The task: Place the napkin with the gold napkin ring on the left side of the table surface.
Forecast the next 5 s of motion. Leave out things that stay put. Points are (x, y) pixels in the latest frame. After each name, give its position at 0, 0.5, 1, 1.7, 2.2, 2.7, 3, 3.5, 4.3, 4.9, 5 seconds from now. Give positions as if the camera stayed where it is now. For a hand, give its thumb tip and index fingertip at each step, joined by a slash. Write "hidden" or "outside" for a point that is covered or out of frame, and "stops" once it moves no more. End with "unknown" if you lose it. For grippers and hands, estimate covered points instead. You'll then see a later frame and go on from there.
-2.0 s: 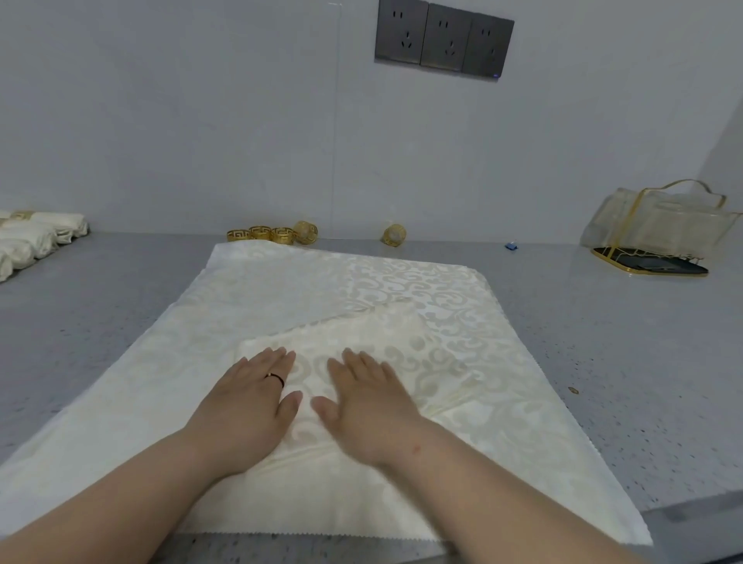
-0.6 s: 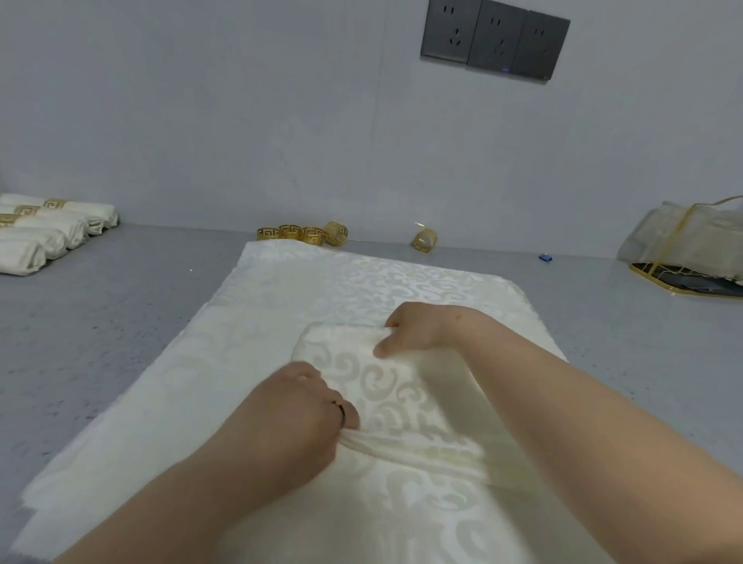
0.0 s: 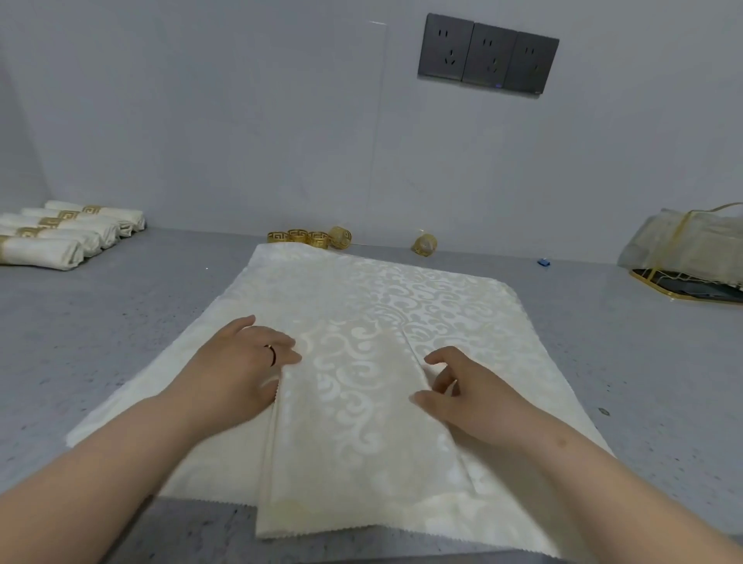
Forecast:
cream patterned cloth napkin: (354, 413) (345, 411) (352, 410) (346, 393) (349, 395) (347, 376) (346, 372) (346, 370) (352, 376) stops
left hand: (278, 396)/(293, 376) (314, 448)/(290, 497) (264, 502)/(296, 488) (295, 395)/(275, 414) (310, 419)/(307, 443) (302, 376)/(299, 385) (300, 360)/(302, 368) (317, 396)/(323, 359) (289, 364)/(299, 359) (326, 399)/(319, 336) (326, 391)/(320, 332)
right hand: (407, 390)/(414, 361) (345, 552)/(326, 430) (417, 475)/(396, 456) (416, 401)/(407, 375) (412, 434)/(396, 433) (405, 378)/(419, 408) (393, 353)/(418, 382) (393, 356)/(406, 345) (402, 369)/(393, 358) (397, 350)/(401, 324) (394, 362)/(403, 333)

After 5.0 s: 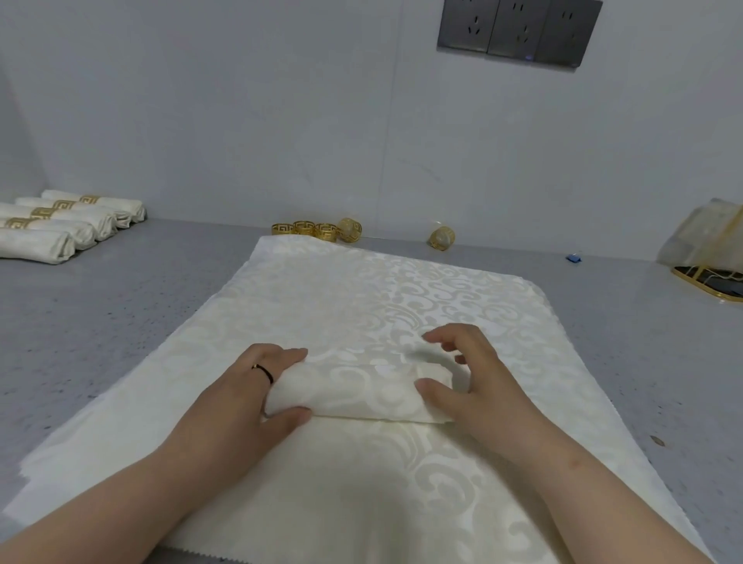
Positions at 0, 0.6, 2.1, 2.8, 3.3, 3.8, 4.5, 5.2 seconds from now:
cream patterned cloth napkin: (356, 387) (353, 389) (382, 400) (392, 383) (355, 390) (308, 365) (307, 360) (218, 299)
left hand: (322, 414)/(318, 341) (330, 419)/(326, 358) (403, 411)/(420, 375) (423, 393)/(417, 351) (423, 385)/(408, 375) (350, 356)/(352, 366) (364, 357)/(378, 326) (261, 277)/(248, 283)
right hand: (404, 378)/(416, 344) (391, 398)/(383, 370) (399, 416)/(398, 391) (404, 384)/(400, 369) (429, 359)/(413, 363) (363, 381)/(366, 347) (365, 355)/(365, 336) (352, 237)/(354, 234)

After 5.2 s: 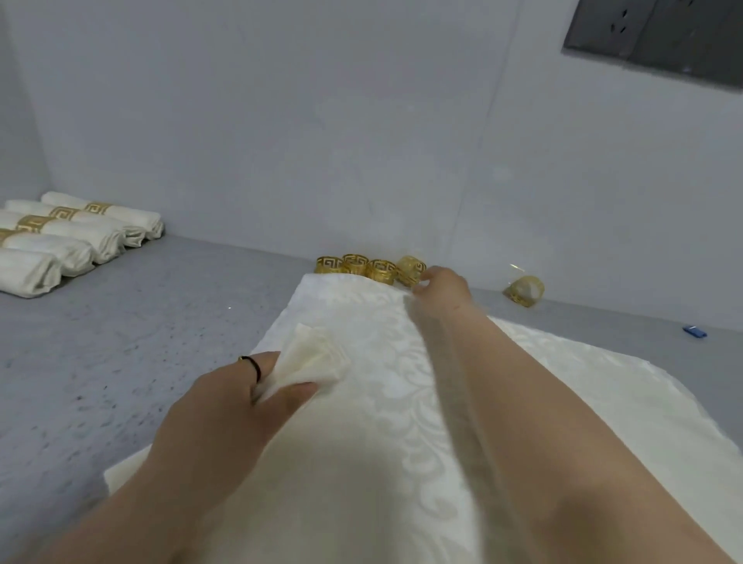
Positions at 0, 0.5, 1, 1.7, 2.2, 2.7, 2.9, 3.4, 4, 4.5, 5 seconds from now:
cream patterned cloth napkin: (250, 401) (246, 394) (243, 396) (313, 510) (335, 509) (340, 548) outside (347, 526) outside (351, 532) (367, 489)
gold napkin ring: (410, 271) (405, 268) (406, 297) (497, 524) (497, 528) (493, 548) (491, 552) (519, 561) outside (425, 535) (367, 508)
left hand: (316, 362)/(298, 377) (302, 382)/(294, 371) (322, 358)/(302, 366) (434, 477)/(454, 496) (421, 488)/(431, 500) (436, 515)/(490, 516) (459, 557)/(497, 524) (423, 522)/(481, 543) outside/(492, 456) (431, 527)/(426, 447) (368, 497)/(373, 436)
right hand: (419, 286)/(419, 281) (403, 267)/(405, 272) (399, 291)/(396, 305) (471, 535)/(502, 420) (452, 525)/(499, 447) (445, 554)/(487, 454) (447, 563)/(467, 457) outside/(489, 453) (423, 549)/(437, 480) (452, 478)/(469, 515) (504, 454)/(507, 481)

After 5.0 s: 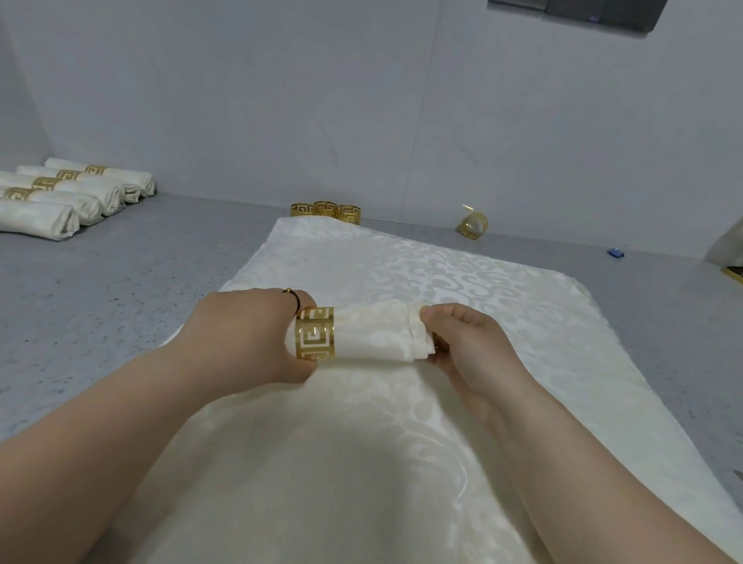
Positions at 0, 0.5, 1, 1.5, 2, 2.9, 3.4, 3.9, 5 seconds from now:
cream patterned cloth napkin: (319, 334) (329, 352) (344, 359) (354, 353) (356, 365) (349, 366) (315, 333) (26, 296) outside
gold napkin ring: (315, 334) (329, 352) (340, 360) (358, 355) (357, 364) (358, 367) (320, 334) (26, 295) outside
left hand: (321, 340)/(325, 305) (340, 354)/(337, 321) (349, 371)/(358, 307) (308, 363)/(315, 333) (286, 291)/(297, 283) (304, 383)/(320, 347) (266, 354)/(274, 262) outside outside
right hand: (414, 311)/(409, 321) (351, 370)/(377, 272) (360, 362)/(366, 330) (394, 378)/(390, 330) (417, 316)/(406, 298) (360, 384)/(351, 315) (329, 349)/(324, 309) (54, 307)/(66, 276) outside

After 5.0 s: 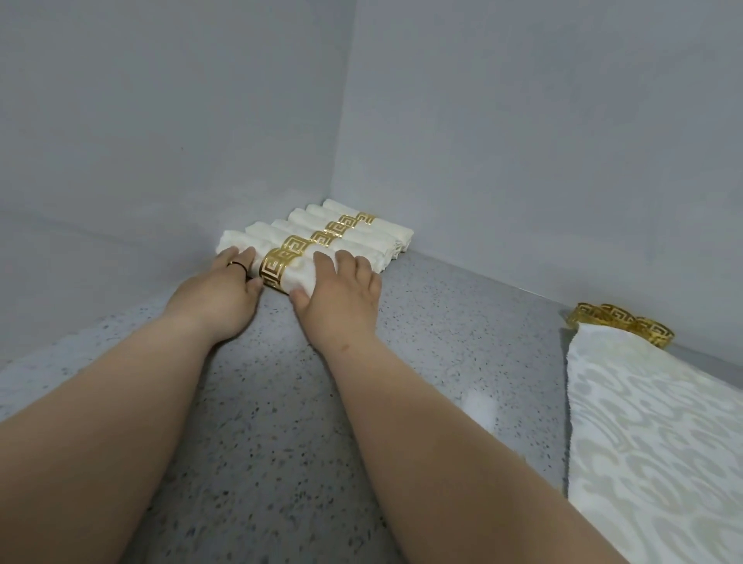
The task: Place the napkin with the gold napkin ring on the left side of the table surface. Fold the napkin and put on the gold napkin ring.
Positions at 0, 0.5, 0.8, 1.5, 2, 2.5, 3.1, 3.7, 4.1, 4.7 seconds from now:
cream patterned cloth napkin: (691, 477) (691, 477) (691, 477) (691, 477) (691, 477) outside outside outside outside outside
left hand: (259, 273)/(247, 239) (263, 273)/(253, 241) (271, 275)/(251, 244) (429, 399)/(439, 399) unknown
right hand: (294, 282)/(316, 248) (305, 275)/(308, 256) (295, 280)/(312, 246) (579, 526)/(544, 469) unknown

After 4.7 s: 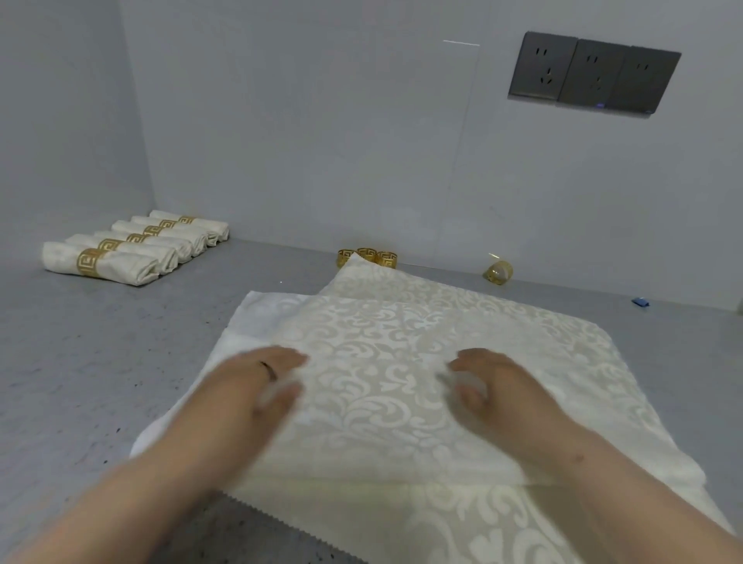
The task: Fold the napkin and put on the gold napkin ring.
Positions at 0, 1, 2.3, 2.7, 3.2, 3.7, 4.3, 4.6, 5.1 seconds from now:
cream patterned cloth napkin: (389, 395) (399, 398) (388, 400) (387, 400) (387, 393) (400, 419) (411, 428) (413, 429) (398, 429)
left hand: (321, 364)/(317, 332) (297, 466)/(326, 379) (354, 391)/(362, 373) (353, 405)/(353, 418) (371, 381)/(362, 352) (344, 430)/(399, 385) (236, 413)/(248, 408) (236, 529)/(202, 521) (376, 385)/(368, 344)
right hand: (444, 377)/(440, 358) (381, 354)/(379, 357) (405, 301)/(399, 291) (407, 296)/(399, 292) (424, 270)/(418, 267) (442, 470)/(424, 470) (441, 428)/(439, 436) (406, 394)/(411, 387) (385, 421)/(394, 371)

